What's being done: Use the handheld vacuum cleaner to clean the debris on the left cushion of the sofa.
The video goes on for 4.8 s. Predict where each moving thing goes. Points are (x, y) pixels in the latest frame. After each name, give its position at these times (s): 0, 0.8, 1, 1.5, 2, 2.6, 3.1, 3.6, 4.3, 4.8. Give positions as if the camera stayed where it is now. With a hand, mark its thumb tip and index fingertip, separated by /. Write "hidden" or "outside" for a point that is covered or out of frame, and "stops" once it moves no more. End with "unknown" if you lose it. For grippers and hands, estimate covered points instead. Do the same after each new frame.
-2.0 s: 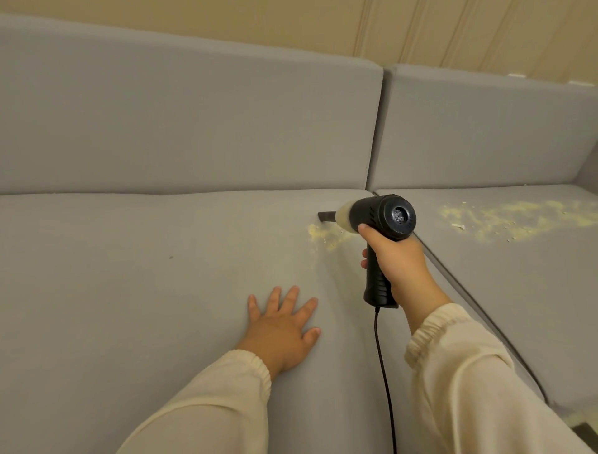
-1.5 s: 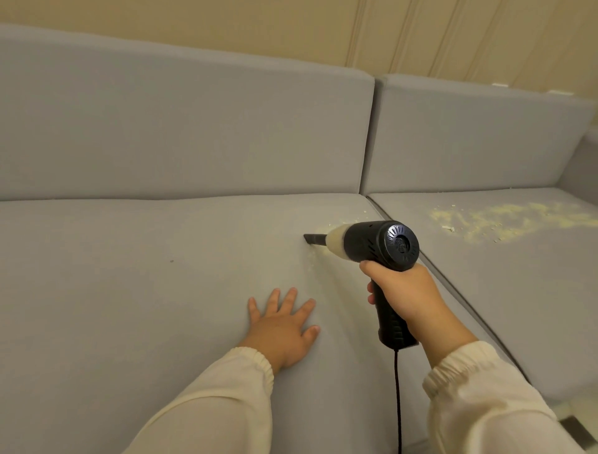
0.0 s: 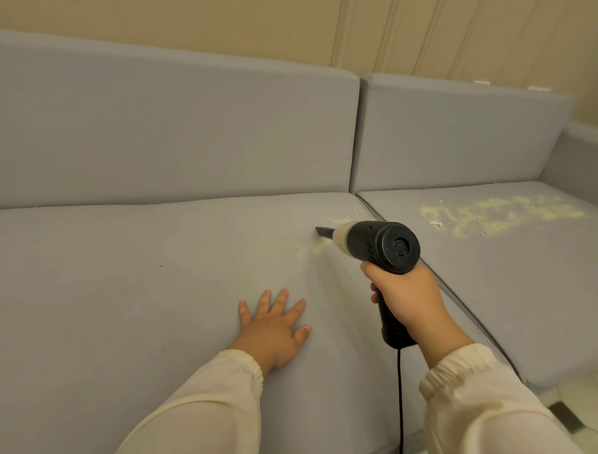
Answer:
black corded handheld vacuum cleaner: (376, 245) (380, 258) (380, 262) (375, 266) (406, 279) (407, 257) (415, 241) (406, 224) (404, 225) (378, 225)
left hand: (307, 323)/(303, 297) (311, 326)/(305, 299) (312, 330)/(305, 301) (312, 334)/(305, 303) (333, 346)/(322, 314) (346, 331)/(336, 301) (347, 331)/(338, 300) (347, 316)/(341, 290) stops
right hand: (366, 268)/(371, 268) (375, 287)/(378, 288) (375, 292)/(378, 298) (370, 296)/(375, 304) (400, 309)/(403, 314) (398, 277)/(403, 279) (403, 258)/(407, 259) (391, 234)/(394, 240) (391, 242)/(393, 242) (366, 241)/(370, 242)

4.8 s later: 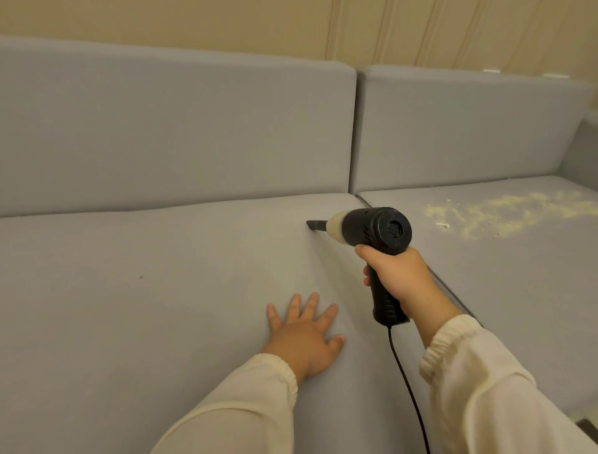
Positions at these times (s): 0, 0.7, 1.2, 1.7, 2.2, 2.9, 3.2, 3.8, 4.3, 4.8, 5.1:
black corded handheld vacuum cleaner: (371, 230) (407, 247) (390, 242) (405, 308) (326, 385) (323, 341) (377, 379) (325, 411) (344, 323) (352, 268) (447, 279)
left hand: (343, 332)/(334, 301) (331, 339)/(326, 308) (323, 335)/(319, 304) (287, 362)/(285, 324) (231, 395)/(229, 345) (234, 379)/(231, 336) (251, 386)/(247, 341) (187, 429)/(196, 373) (245, 380)/(245, 340) (254, 347)/(253, 315) (334, 346)/(323, 313)
right hand: (358, 249)/(362, 250) (392, 267)/(397, 273) (377, 262)/(383, 263) (392, 344)/(397, 348) (315, 442)/(328, 452) (313, 386)/(326, 389) (361, 434)/(368, 432) outside (336, 367)/(347, 379) (337, 291)/(346, 295) (429, 308)/(437, 309)

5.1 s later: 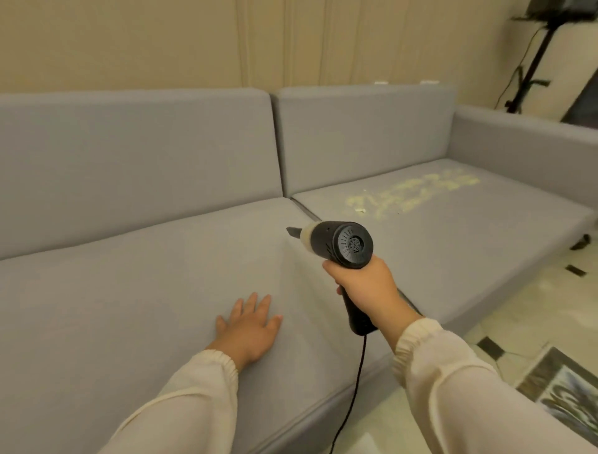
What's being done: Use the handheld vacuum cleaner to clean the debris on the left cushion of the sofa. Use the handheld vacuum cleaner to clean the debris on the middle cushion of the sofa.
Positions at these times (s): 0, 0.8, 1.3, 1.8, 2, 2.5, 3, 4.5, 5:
black corded handheld vacuum cleaner: (336, 242) outside outside outside (592, 3) (486, 96) (432, 158) (433, 165) (430, 169)
left hand: (278, 313)/(268, 293) (475, 108)/(436, 140) (597, 16)/(535, 78) (552, 59)/(524, 96) (522, 67)/(496, 104) (471, 154)/(448, 169) (410, 218)/(394, 210) (418, 220)/(389, 214) (423, 225)/(400, 219)
right hand: (327, 264)/(334, 264) outside/(575, 3) outside outside (597, 5)/(596, 20) (499, 105)/(506, 110) (434, 169)/(434, 171) (433, 174)/(432, 175) (430, 180)/(432, 181)

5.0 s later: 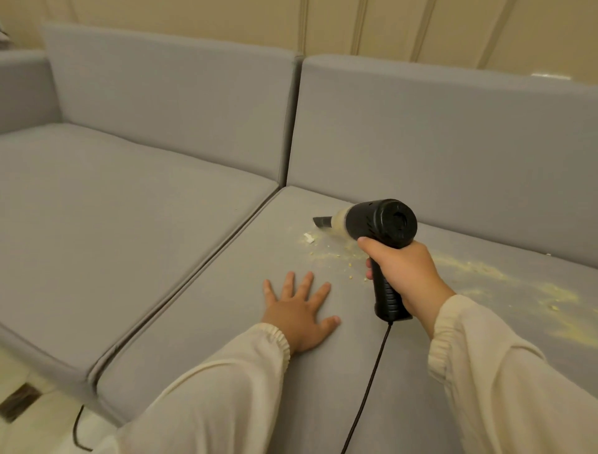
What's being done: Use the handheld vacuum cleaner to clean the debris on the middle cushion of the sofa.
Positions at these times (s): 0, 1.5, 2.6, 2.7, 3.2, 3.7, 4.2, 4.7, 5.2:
black corded handheld vacuum cleaner: (377, 223) (408, 252) (370, 248) (365, 250) (280, 210) (291, 204) (370, 254) (422, 278) (435, 301)
left hand: (338, 314)/(327, 280) (317, 325)/(311, 296) (314, 325)/(309, 295) (313, 323)/(309, 295) (285, 311)/(278, 284) (286, 311)/(279, 284) (305, 318)/(300, 289) (333, 338)/(330, 305) (319, 362)/(313, 323)
right hand: (361, 240)/(367, 246) (385, 264)/(391, 273) (348, 262)/(355, 272) (348, 268)/(353, 276) (267, 230)/(274, 239) (276, 222)/(287, 231) (352, 274)/(360, 285) (395, 292)/(402, 308) (408, 321)/(416, 335)

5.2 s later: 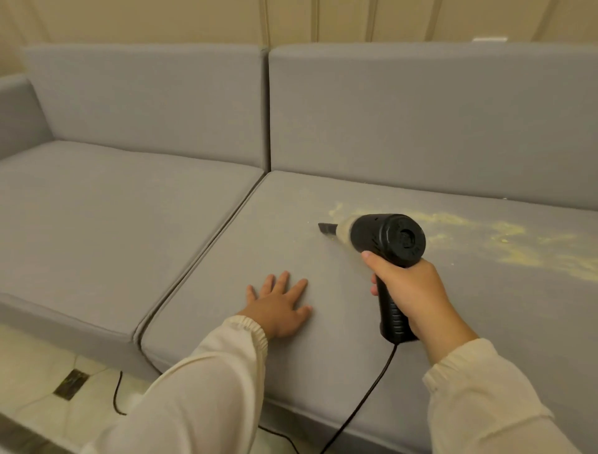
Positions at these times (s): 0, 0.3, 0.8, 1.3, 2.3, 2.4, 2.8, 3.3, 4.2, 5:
black corded handheld vacuum cleaner: (382, 238) (367, 243) (385, 240) (427, 231) (453, 254) (460, 250) (451, 246) (485, 251) (483, 259) (416, 224)
left hand: (311, 304)/(303, 278) (318, 304)/(313, 276) (314, 300)/(310, 275) (326, 279)/(322, 258) (340, 286)/(337, 265) (338, 285)/(334, 266) (346, 289)/(343, 267) (365, 285)/(360, 262) (370, 285)/(366, 263) (356, 274)/(350, 254)
right hand: (364, 255)/(372, 265) (351, 261)/(357, 269) (370, 259)/(378, 271) (410, 252)/(413, 260) (439, 281)/(442, 289) (446, 276)/(451, 288) (434, 268)/(440, 283) (462, 273)/(469, 281) (464, 284)/(468, 293) (399, 242)/(402, 251)

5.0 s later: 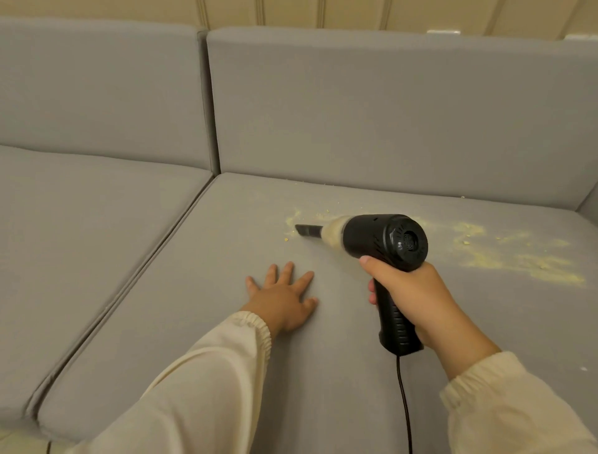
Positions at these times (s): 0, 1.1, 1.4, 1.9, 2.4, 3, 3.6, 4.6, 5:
black corded handheld vacuum cleaner: (379, 240) (402, 224) (366, 213) (373, 228) (362, 225) (351, 192) (348, 181) (373, 240) (383, 236)
left hand: (316, 294)/(310, 269) (314, 293)/(308, 268) (314, 293)/(308, 268) (316, 294)/(309, 268) (317, 293)/(310, 267) (314, 290)/(308, 264) (324, 294)/(320, 268) (337, 300)/(332, 273) (336, 300)/(333, 272)
right hand: (362, 263)/(366, 271) (380, 235)/(386, 245) (348, 226)/(353, 235) (358, 248)/(366, 260) (346, 243)/(353, 252) (335, 206)/(341, 214) (335, 197)/(343, 202) (354, 260)/(363, 273) (369, 258)/(374, 269)

